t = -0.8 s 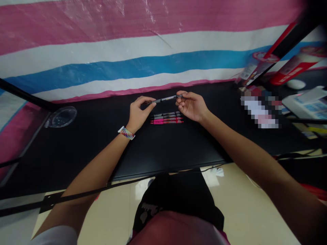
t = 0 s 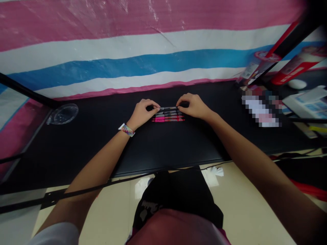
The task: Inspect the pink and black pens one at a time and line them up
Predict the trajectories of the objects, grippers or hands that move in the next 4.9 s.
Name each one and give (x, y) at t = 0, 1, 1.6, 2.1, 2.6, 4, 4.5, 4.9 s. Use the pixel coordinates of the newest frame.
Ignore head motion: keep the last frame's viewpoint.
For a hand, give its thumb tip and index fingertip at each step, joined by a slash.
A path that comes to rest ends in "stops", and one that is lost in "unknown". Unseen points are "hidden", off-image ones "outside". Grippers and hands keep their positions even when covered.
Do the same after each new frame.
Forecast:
pink pen: (169, 120) (169, 120) (169, 120) (169, 120) (167, 121) (168, 102) (166, 101) (164, 99)
left hand: (158, 109)/(160, 109) (154, 106)/(157, 105) (155, 106)/(157, 105) (155, 106)/(157, 105) (154, 106)/(157, 106) (160, 103)/(161, 105) (156, 98)/(156, 105) (158, 101)/(156, 101)

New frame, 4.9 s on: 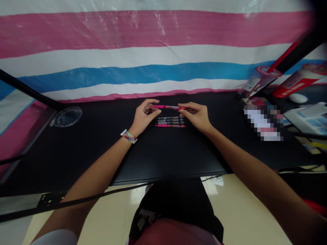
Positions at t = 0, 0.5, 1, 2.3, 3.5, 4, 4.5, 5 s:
left hand: (162, 109)/(160, 108) (157, 103)/(155, 116) (155, 105)/(155, 103) (157, 108)/(157, 111) (161, 109)/(162, 111) (162, 111)/(164, 110) stops
right hand: (179, 111)/(177, 106) (181, 108)/(180, 103) (187, 104)/(187, 101) (182, 107)/(181, 105) (181, 109)/(180, 106) (187, 103)/(179, 104) (189, 101)/(175, 103) (189, 100)/(176, 101)

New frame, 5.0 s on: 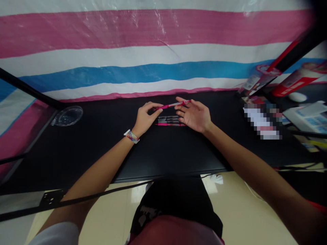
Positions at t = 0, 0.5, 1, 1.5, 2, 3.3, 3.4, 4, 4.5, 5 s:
pink pen: (173, 105) (173, 106) (174, 105) (174, 106) (174, 106) (171, 115) stops
left hand: (162, 110)/(163, 107) (162, 110)/(164, 107) (161, 109)/(163, 107) (161, 109)/(163, 107) (162, 109)/(163, 107) (162, 113)/(162, 114) (162, 114)/(162, 114) (157, 106)/(160, 105) (158, 105)/(164, 108) unknown
right hand: (189, 99)/(176, 100) (188, 101)/(178, 101) (188, 101)/(178, 101) (188, 100)/(177, 100) (188, 100)/(177, 100) (182, 115)/(175, 115) (182, 115)/(175, 115) (185, 108)/(179, 103) (181, 113)/(176, 105) (173, 124)/(170, 127)

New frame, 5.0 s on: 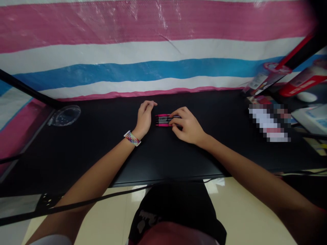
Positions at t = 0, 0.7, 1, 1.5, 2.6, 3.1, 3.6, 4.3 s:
pink pen: (169, 125) (171, 116) (172, 111) (172, 111) (171, 107) (171, 105) (170, 105) (169, 107)
right hand: (174, 125)/(170, 128) (174, 118)/(171, 114) (180, 111)/(178, 110) (178, 112)/(179, 108) (181, 107)/(181, 104) (185, 106)/(186, 101) (183, 108)/(183, 103) (180, 110)/(179, 106)

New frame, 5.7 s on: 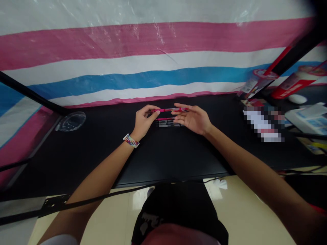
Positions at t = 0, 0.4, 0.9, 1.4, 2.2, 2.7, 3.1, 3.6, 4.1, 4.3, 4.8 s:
pink pen: (170, 110) (170, 110) (170, 110) (169, 110) (169, 110) (169, 110) (170, 111) (170, 111) (169, 112) (169, 113) (169, 116)
right hand: (185, 108)/(175, 105) (186, 106)/(174, 105) (186, 105)/(174, 104) (186, 105)/(173, 103) (185, 105)/(175, 100) (186, 105)/(175, 101) (188, 103)/(176, 100) (188, 101)/(175, 103) (180, 110)/(179, 108) (181, 112)/(178, 111) (182, 115)/(177, 116)

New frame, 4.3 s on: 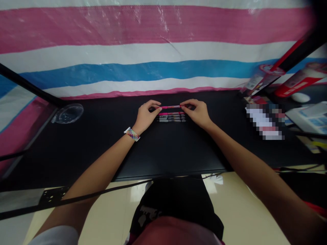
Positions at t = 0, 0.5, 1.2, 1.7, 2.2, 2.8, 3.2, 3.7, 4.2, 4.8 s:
black pen with grey grip: (172, 121) (172, 121) (172, 121) (172, 121) (172, 121) (171, 125) (172, 113) (173, 105) stops
left hand: (162, 108)/(162, 105) (160, 112)/(162, 110) (159, 105)/(159, 101) (160, 112)/(163, 104) (155, 109)/(156, 105) (154, 108)/(157, 104) (169, 113)/(171, 113) (162, 106)/(165, 104) (161, 105)/(160, 115) (164, 108)/(158, 119)
right hand: (182, 107)/(179, 106) (183, 110)/(178, 111) (188, 101)/(187, 93) (183, 106)/(179, 100) (181, 108)/(175, 108) (171, 128)/(167, 128) (176, 114)/(173, 114) (182, 105)/(181, 104) (181, 107)/(181, 104) (183, 104)/(182, 102)

